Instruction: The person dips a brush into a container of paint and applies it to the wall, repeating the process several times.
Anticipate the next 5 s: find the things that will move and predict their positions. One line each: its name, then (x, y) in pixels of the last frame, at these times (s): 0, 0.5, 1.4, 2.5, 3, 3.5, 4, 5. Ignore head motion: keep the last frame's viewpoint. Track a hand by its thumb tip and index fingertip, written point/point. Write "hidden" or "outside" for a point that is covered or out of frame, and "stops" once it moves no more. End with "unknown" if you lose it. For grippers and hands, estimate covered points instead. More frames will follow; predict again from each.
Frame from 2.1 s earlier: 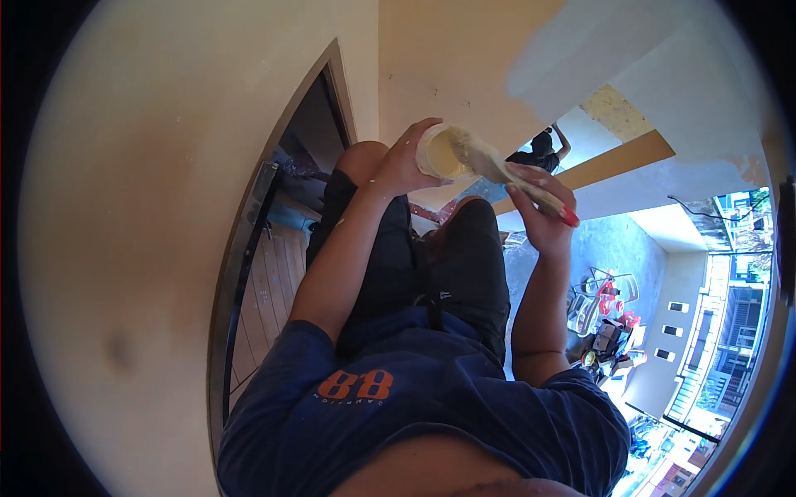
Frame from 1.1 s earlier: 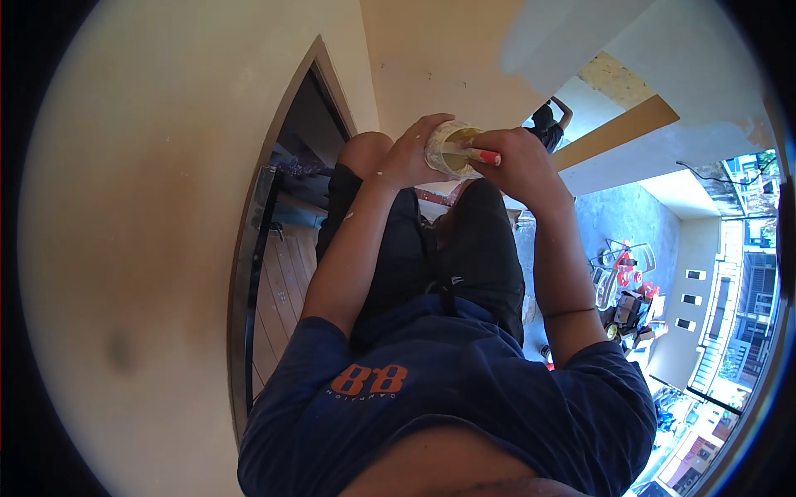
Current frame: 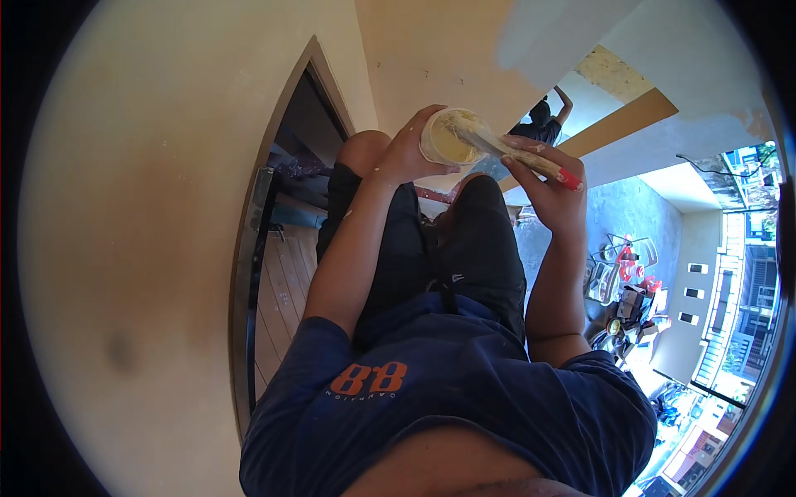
paintbrush with red-tipped handle: (514, 153) (518, 149) (513, 155) (521, 168) stops
right hand: (508, 162)/(510, 143) (518, 162)/(522, 144) (514, 167)/(518, 155) (517, 180)/(521, 168) (514, 179)/(518, 167) (512, 180)/(518, 170) (512, 178)/(517, 167) (516, 175)/(520, 165)

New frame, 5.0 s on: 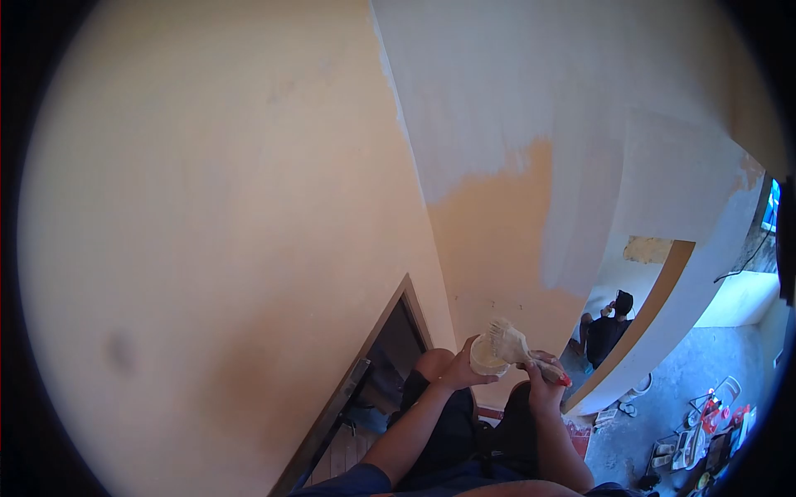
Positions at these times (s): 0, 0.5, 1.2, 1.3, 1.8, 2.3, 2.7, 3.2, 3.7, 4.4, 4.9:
small plastic paint cup: (489, 355) (490, 357) (486, 354) (487, 356) (487, 353) (488, 355) (489, 357) (499, 337) (506, 314) (505, 324) (505, 324)
paintbrush with red-tipped handle: (529, 357) (526, 356) (529, 355) (529, 355) (531, 352) (530, 353) (528, 353) (534, 325) (546, 303) (528, 309) (531, 306)
left hand: (497, 379)/(484, 335) (497, 379)/(484, 336) (495, 378)/(482, 335) (495, 378)/(481, 335) (494, 377)/(481, 334) (494, 377)/(483, 335) (492, 379)/(483, 336) (504, 358)/(499, 319) (512, 334)/(499, 298) (509, 343)/(501, 307) (509, 345)/(498, 307)
right hand: (528, 364)/(531, 357) (528, 363)/(532, 356) (531, 363)/(534, 355) (530, 363)/(533, 354) (535, 357)/(537, 349) (535, 358)/(539, 349) (536, 356)/(537, 346) (548, 328)/(544, 321) (555, 307)/(553, 301) (527, 313)/(529, 305) (530, 313)/(528, 303)

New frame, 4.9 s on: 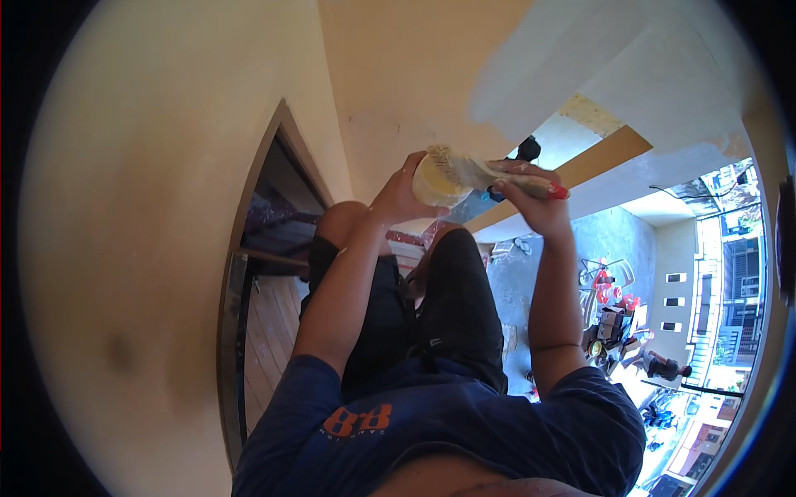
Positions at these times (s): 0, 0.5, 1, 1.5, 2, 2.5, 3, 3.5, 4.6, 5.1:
paintbrush with red-tipped handle: (500, 175) (512, 116) outside (530, 6) outside outside (489, 56) outside (500, 46) (479, 90)
right hand: (498, 186)/(495, 169) (534, 129)/(527, 124) outside (535, 14)/outside outside (539, 8)/outside (496, 62)/(490, 53) outside (507, 55)/(497, 40) (485, 97)/(479, 86)

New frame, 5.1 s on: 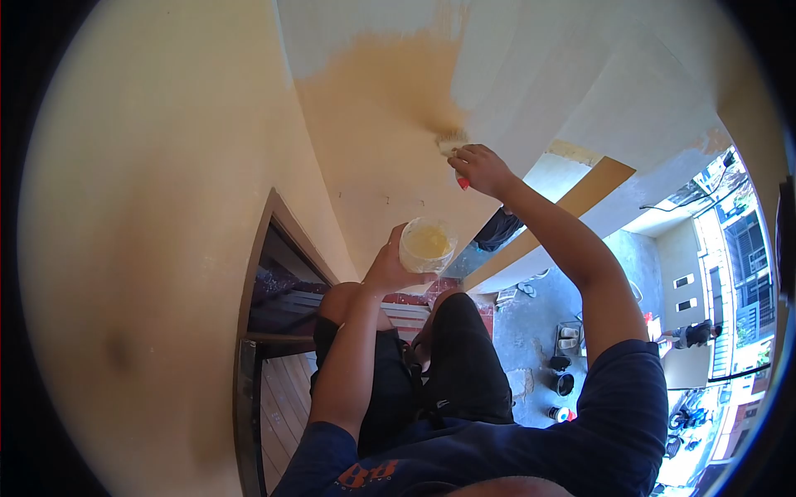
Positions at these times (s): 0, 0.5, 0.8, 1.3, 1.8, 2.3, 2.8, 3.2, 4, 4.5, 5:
small plastic paint cup: (427, 245) (426, 244) (409, 231) (396, 220) (395, 226) (397, 227) (395, 232) (397, 235) (401, 234) stops
paintbrush with red-tipped handle: (455, 159) (486, 80) (440, 175) (474, 96) (446, 156) (449, 170) (458, 150) (431, 201) (443, 182) (452, 164) (451, 175)
left hand: (434, 277)/(414, 223) (435, 277)/(413, 222) (427, 258)/(394, 213) (415, 246)/(375, 208) (413, 251)/(373, 211) (416, 254)/(380, 214) (415, 258)/(382, 217) (417, 261)/(385, 219) (420, 260)/(387, 217) stops
right hand: (461, 166)/(454, 156) (485, 97)/(476, 84) (449, 179)/(441, 171) (473, 103)/(464, 92) (452, 165)/(446, 158) (450, 186)/(444, 178) (456, 167)/(451, 159) (435, 208)/(431, 201) (441, 200)/(437, 191) (449, 179)/(445, 169) (454, 185)/(445, 175)

